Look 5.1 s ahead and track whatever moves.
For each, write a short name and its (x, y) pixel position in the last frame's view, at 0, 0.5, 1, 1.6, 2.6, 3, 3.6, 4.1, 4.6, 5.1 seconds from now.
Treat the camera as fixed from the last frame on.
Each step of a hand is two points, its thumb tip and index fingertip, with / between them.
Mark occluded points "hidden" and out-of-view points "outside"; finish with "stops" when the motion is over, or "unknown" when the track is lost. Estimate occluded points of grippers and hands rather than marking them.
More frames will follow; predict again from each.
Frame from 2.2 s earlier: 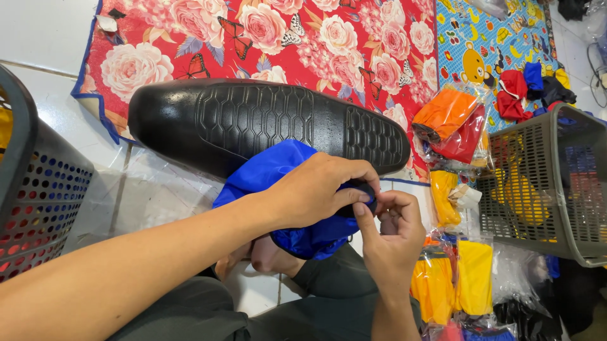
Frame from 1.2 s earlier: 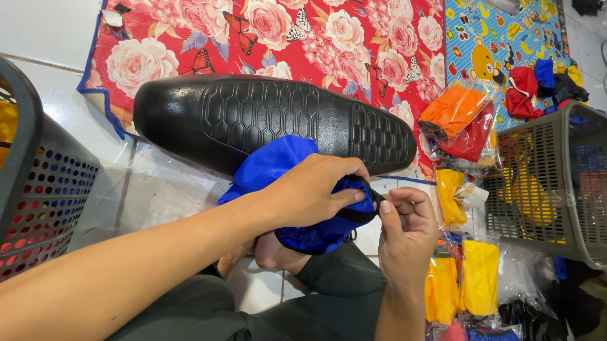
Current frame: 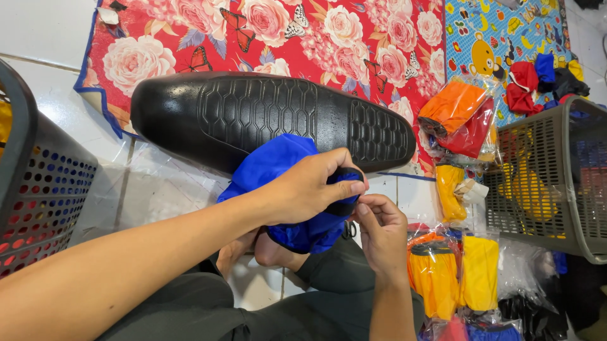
blue fabric cover with black trim: (296, 220) (291, 200) (289, 210) (286, 210) (272, 198) (260, 194) (258, 199) (259, 205) (260, 207) (275, 204)
black-handled scissors: (349, 229) (350, 226) (348, 224) (397, 212) (371, 215) (369, 214) (369, 212) (371, 211) (369, 212) (352, 219)
left hand: (362, 187)/(356, 186) (365, 183)/(360, 190) (359, 158)/(352, 178) (348, 166)/(351, 184) (350, 181)/(341, 205) (340, 187)/(338, 208) (329, 198)/(326, 216) (328, 203)/(325, 218) (335, 198)/(328, 217) (341, 179)/(339, 195)
right hand: (360, 204)/(359, 199) (347, 235)/(359, 230) (344, 231)/(351, 232) (386, 234)/(401, 216) (374, 238)/(386, 213) (377, 236)/(385, 213) (379, 228)/(390, 211) (381, 224)/(390, 206) (374, 226)/(384, 210) (346, 226)/(355, 219)

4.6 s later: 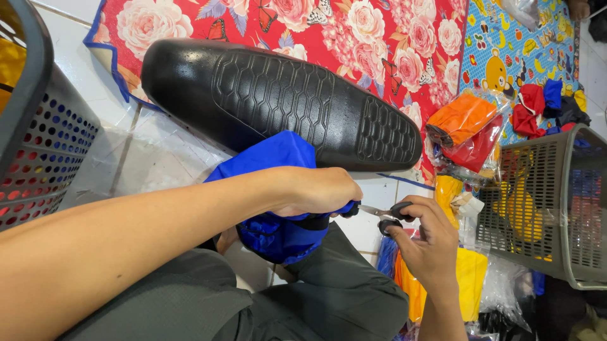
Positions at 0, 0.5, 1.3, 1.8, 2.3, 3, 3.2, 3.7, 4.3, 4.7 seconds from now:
blue fabric cover with black trim: (277, 194) (294, 194) (311, 197) (315, 198) (328, 211) (320, 210) (320, 212) (319, 208) (370, 221) (382, 212)
black-handled scissors: (385, 214) (356, 218) (353, 238) stops
left hand: (355, 195)/(346, 214) (367, 177)/(362, 193) (388, 187)/(389, 195) (373, 208)/(382, 190) (373, 201)/(387, 188) (382, 184)/(396, 185) (383, 212)/(398, 193) (378, 199)/(401, 184) (405, 187)/(422, 177) (401, 166)/(417, 154)
right hand: (387, 228)/(400, 214) (349, 224)/(359, 218) (379, 209)/(388, 187) (389, 207)/(395, 190) (403, 211)/(420, 188) (392, 210)/(404, 200) (397, 210)/(408, 202) (388, 210)/(400, 195) (413, 221)/(428, 219) (458, 229)/(467, 228)

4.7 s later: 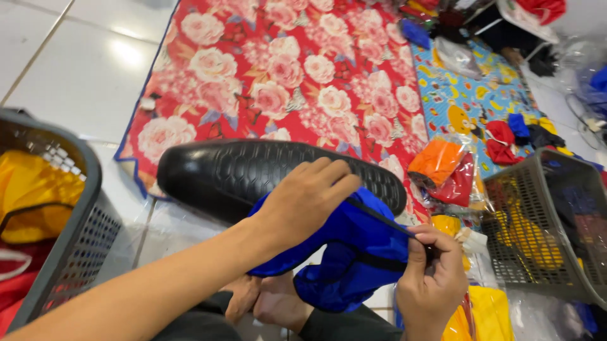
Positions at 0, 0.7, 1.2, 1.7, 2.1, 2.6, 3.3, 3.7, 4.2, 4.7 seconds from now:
blue fabric cover with black trim: (346, 237) (339, 244) (346, 224) (331, 236) (338, 221) (334, 227) (353, 217) (336, 223) (309, 235) (317, 229)
left hand: (346, 197)/(355, 186) (335, 213)/(342, 215) (320, 184)/(333, 170) (321, 190)/(332, 188) (318, 175)/(333, 166) (324, 177)/(328, 156) (287, 160)/(295, 137) (314, 164)/(311, 152) (325, 191)/(340, 168) (319, 177)/(332, 158)
right hand: (413, 241)/(419, 238) (432, 243)/(429, 242) (433, 231)/(428, 226) (418, 232)/(410, 233) (415, 248)/(417, 243) (403, 249)/(411, 239) (450, 258)/(456, 251) (411, 264)/(412, 257) (334, 227)/(362, 219) (370, 218)/(373, 209)

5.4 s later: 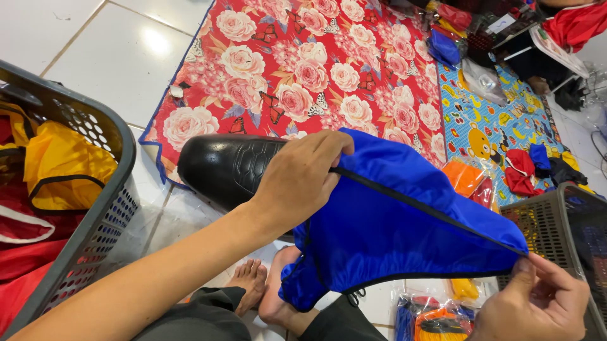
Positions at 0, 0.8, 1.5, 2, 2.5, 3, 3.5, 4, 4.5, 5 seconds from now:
blue fabric cover with black trim: (389, 223) (342, 258) (331, 259) (369, 257) (362, 238) (340, 242) (325, 262) (306, 266) (317, 271) (310, 271)
left hand: (332, 172)/(346, 153) (328, 212)/(332, 219) (352, 239)/(378, 208) (360, 184)/(381, 163) (334, 174)/(343, 164) (341, 207)/(364, 191) (346, 221)/(375, 204) (351, 253)/(374, 230) (365, 238)/(350, 245) (364, 231)/(341, 239)
right hand: (529, 257)/(539, 263) (451, 264)/(439, 270) (410, 220)/(394, 219) (483, 268)/(474, 270) (521, 315)/(522, 317) (397, 308)/(388, 299) (396, 289)/(409, 288) (378, 263)/(387, 244) (381, 261)/(390, 245) (367, 259)/(366, 249)

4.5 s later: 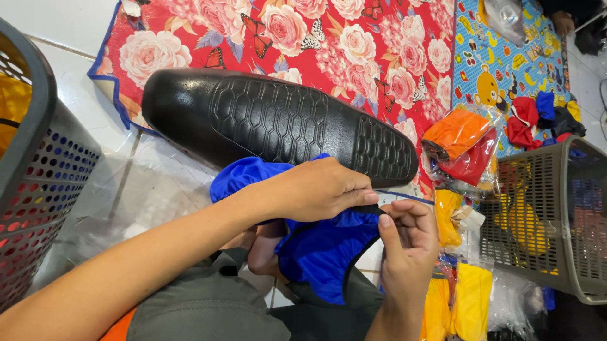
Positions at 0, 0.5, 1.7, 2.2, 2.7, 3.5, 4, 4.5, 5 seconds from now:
blue fabric cover with black trim: (313, 232) (305, 230) (300, 229) (297, 229) (304, 224) (303, 212) (292, 214) (283, 216) (277, 215)
black-handled scissors: (343, 246) (343, 246) (343, 246) (343, 246) (346, 237) (358, 236) (370, 240) (377, 230) (368, 219)
left hand: (370, 200)/(352, 206) (369, 191)/(341, 198) (365, 218)/(366, 204) (361, 214)/(365, 207) (365, 206)/(364, 200) (359, 172)/(357, 168) (347, 159)/(352, 159) (350, 170)/(355, 168) (354, 195)/(358, 188)
right hand: (384, 222)/(395, 205) (368, 219)/(368, 208) (372, 219)/(379, 214) (360, 241)/(364, 238) (345, 245)/(347, 238) (354, 246)/(358, 240) (363, 251)/(372, 239) (363, 243)/(385, 219) (359, 246)/(379, 217)

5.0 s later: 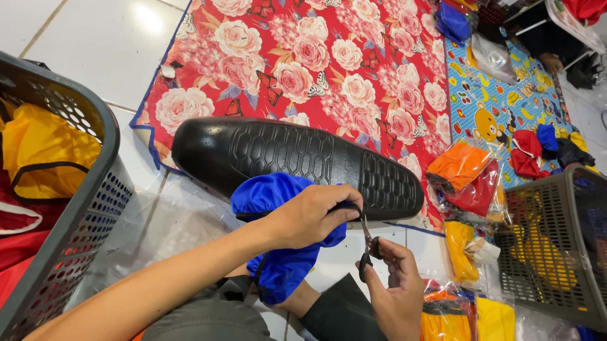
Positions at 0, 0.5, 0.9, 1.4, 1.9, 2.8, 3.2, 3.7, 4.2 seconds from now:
black-handled scissors: (368, 242) (365, 244) (367, 244) (367, 243) (367, 242) (356, 271) stops
left hand: (352, 217)/(355, 210) (352, 221)/(357, 214) (351, 221)/(355, 216) (350, 222)/(353, 218) (347, 222)/(350, 218) (346, 210)/(357, 205) (351, 207)/(354, 191) (358, 214)/(362, 202) (358, 225)/(365, 215)
right hand: (363, 270)/(380, 241) (362, 270)/(376, 242) (364, 268)/(377, 242) (366, 268)/(379, 246) (366, 262)/(380, 248) (355, 283)/(358, 275) (353, 281)/(351, 274) (366, 250)/(378, 247) (368, 233)/(378, 225)

